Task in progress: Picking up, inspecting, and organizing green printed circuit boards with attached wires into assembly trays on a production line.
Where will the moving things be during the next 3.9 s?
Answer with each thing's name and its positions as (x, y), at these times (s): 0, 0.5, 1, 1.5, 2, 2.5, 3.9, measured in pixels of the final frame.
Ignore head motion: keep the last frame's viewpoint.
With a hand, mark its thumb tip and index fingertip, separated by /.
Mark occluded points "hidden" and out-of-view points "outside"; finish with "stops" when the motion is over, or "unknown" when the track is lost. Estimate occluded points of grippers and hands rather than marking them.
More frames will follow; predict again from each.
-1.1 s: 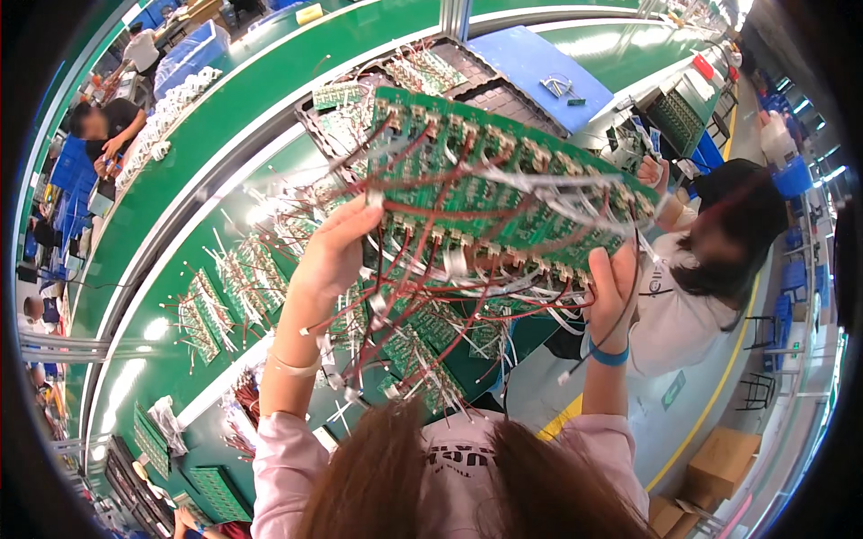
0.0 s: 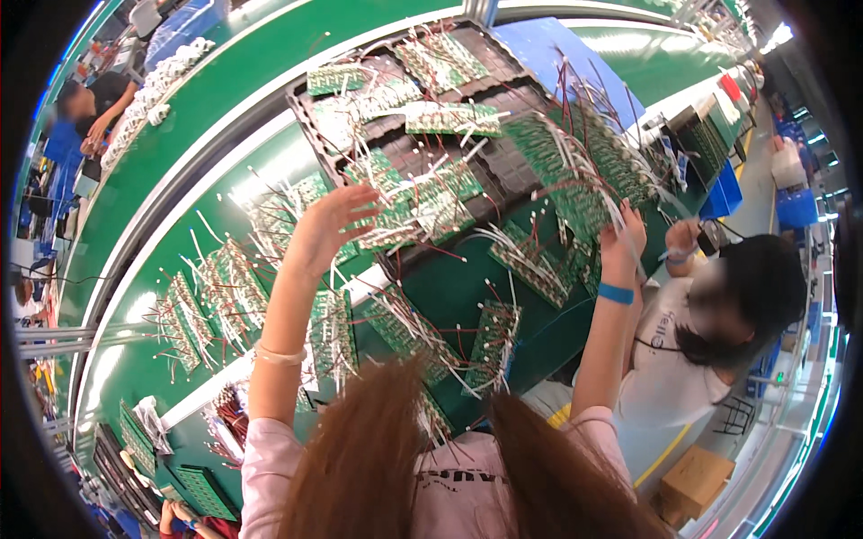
long green circuit board with red and white wires: (583, 168) (544, 140) (554, 137) stops
wide green circuit board with blue-tipped ribbon cables: (441, 62) (441, 62) (441, 62) (432, 58) (444, 52) (479, 48) (521, 256)
left hand: (346, 192)/(372, 189) (355, 178)/(358, 173) (423, 122)/(425, 129) (418, 129)/(417, 136) (424, 128)/(423, 135) (429, 77)/(446, 70) (360, 227)/(379, 262)
right hand: (625, 205)/(626, 203) (561, 149)/(581, 145) (495, 72)/(492, 71) (472, 63)/(473, 77) (479, 62)/(481, 65) (547, 109)/(547, 97) (577, 277)/(573, 227)

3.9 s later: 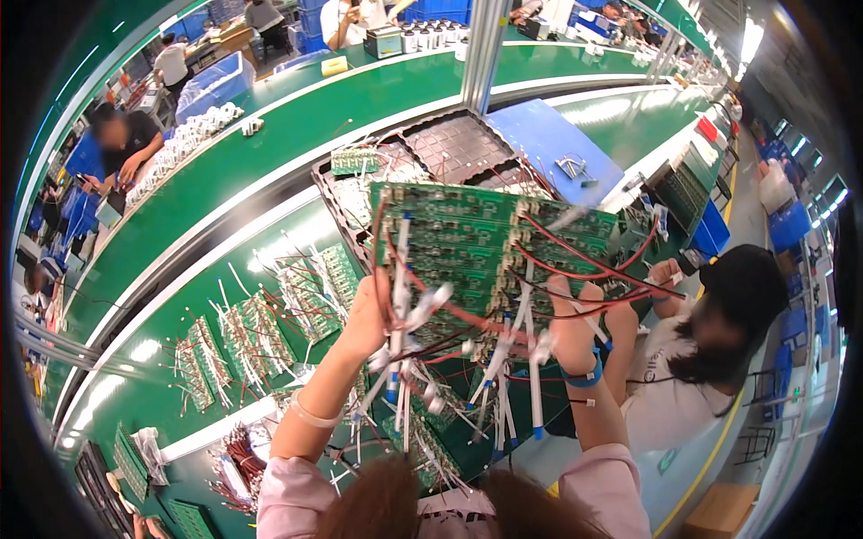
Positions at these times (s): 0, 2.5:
wide green circuit board with blue-tipped ribbon cables: (488, 263) (431, 397)
left hand: (383, 276)/(396, 305) (392, 426)/(377, 388)
right hand: (540, 295)/(535, 263) (498, 406)/(492, 386)

